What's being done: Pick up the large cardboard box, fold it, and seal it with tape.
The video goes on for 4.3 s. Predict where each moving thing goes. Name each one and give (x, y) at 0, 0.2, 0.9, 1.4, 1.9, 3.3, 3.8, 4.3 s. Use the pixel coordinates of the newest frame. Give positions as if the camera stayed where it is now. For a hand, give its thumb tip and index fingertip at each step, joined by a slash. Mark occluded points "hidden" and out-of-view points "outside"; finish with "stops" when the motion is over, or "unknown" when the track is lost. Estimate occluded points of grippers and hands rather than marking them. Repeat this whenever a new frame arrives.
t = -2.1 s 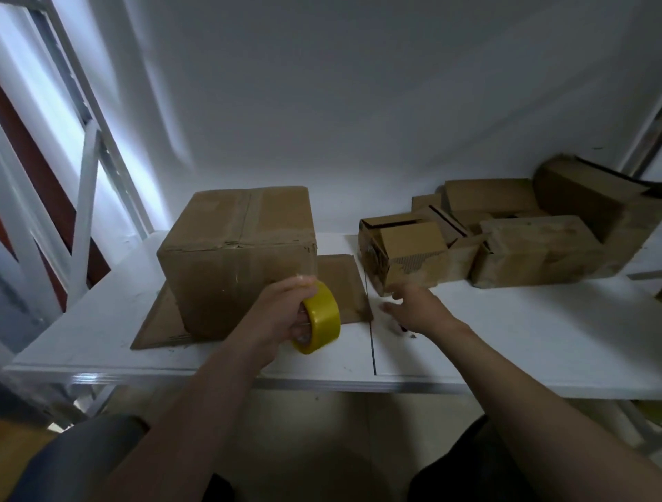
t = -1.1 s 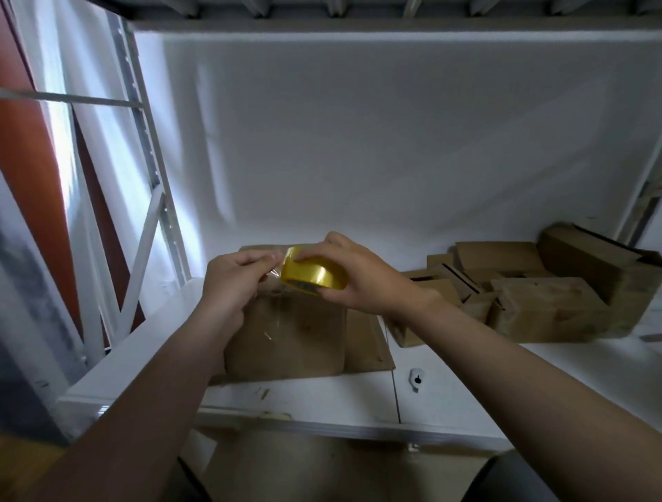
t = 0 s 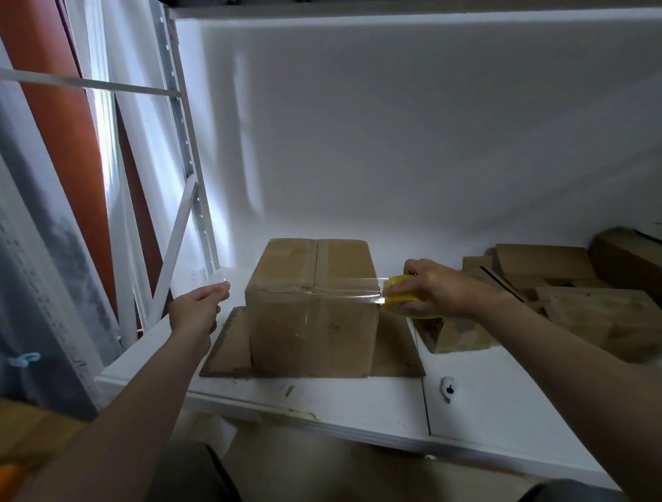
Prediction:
large cardboard box: (313, 307) (313, 307) (313, 307) (313, 307) (313, 307) (310, 296) (307, 295) (312, 294)
yellow tape roll: (407, 295) (401, 297) (391, 294) (392, 296) (391, 296) (400, 299) (400, 299) (380, 292)
left hand: (226, 282)/(223, 284) (228, 284)/(226, 285) (240, 284)/(238, 284) (372, 308)/(372, 281) (359, 304)/(338, 279) (288, 291)/(269, 257) (278, 281)/(235, 275) (312, 276)/(304, 268)
right hand: (399, 306)/(382, 290) (394, 306)/(375, 291) (388, 310)/(371, 292) (385, 309)/(371, 293) (380, 308)/(374, 293) (294, 291)/(296, 264) (293, 299)/(294, 264) (356, 291)/(367, 267)

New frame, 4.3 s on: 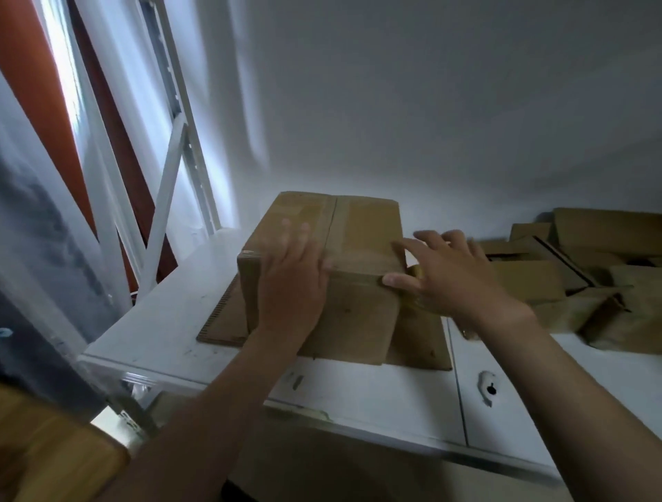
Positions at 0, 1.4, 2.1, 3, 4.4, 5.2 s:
large cardboard box: (326, 274) (322, 264) (311, 256) stops
yellow tape roll: (416, 275) (384, 311) (341, 313) (340, 318) (337, 328) (343, 357)
small white cutter: (488, 387) (488, 387) hidden hidden (312, 280) (410, 326)
left hand: (326, 252)/(315, 240) (338, 277)/(340, 249) (303, 261)/(301, 250) (333, 303)/(311, 296) (323, 298)/(313, 295) (338, 316)/(325, 307)
right hand: (385, 275)/(398, 240) (374, 307)/(368, 274) (339, 310)/(338, 280) (386, 320)/(381, 303) (314, 283)/(304, 279) (404, 331)/(412, 329)

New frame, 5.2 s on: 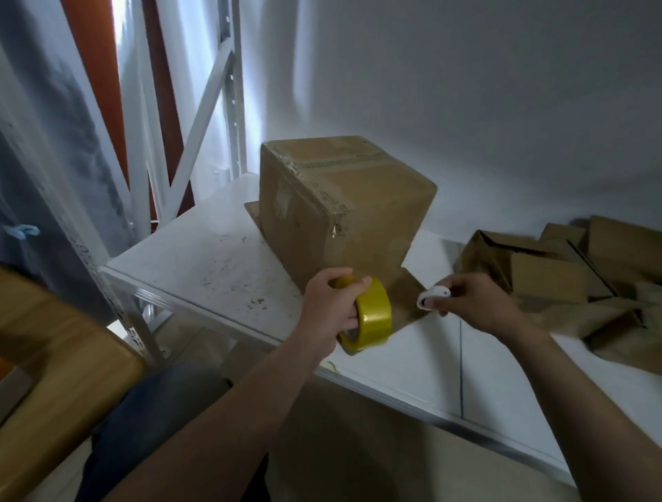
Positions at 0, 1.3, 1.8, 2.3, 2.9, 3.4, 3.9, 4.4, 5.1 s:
yellow tape roll: (364, 314) (400, 344) (408, 336) (410, 339) (411, 343) (413, 343) (406, 338) (412, 324) (324, 292)
left hand: (367, 274)/(353, 264) (420, 319)/(407, 286) (423, 330)/(400, 297) (420, 315)/(417, 303) (422, 315)/(417, 315) (413, 307)/(416, 309) (422, 305)/(418, 300) (424, 301)/(407, 279) (323, 306)/(315, 285)
right hand: (426, 302)/(434, 302) (415, 305)/(417, 312) (419, 298)/(419, 304) (424, 310)/(417, 303) (428, 314)/(434, 261) (424, 311)/(427, 307) (424, 313)/(420, 311) (429, 304)/(433, 304) (378, 274)/(374, 271)

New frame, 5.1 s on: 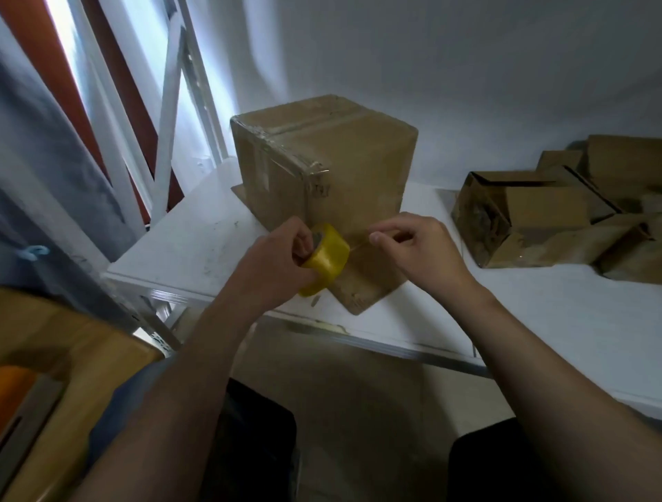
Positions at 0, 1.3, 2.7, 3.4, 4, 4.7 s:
large cardboard box: (323, 178) (326, 174) (335, 171) (341, 165) (343, 100) (350, 164)
yellow tape roll: (322, 259) (235, 237) stops
left hand: (321, 272)/(310, 252) (280, 149)/(296, 141) (315, 139)/(256, 120) (271, 116)/(278, 139) (259, 113)/(260, 100) (278, 129)/(270, 142)
right hand: (371, 232)/(366, 229) (262, 110)/(264, 126) (357, 151)/(388, 145) (406, 128)/(398, 152) (393, 150)/(414, 111) (425, 111)/(424, 125)

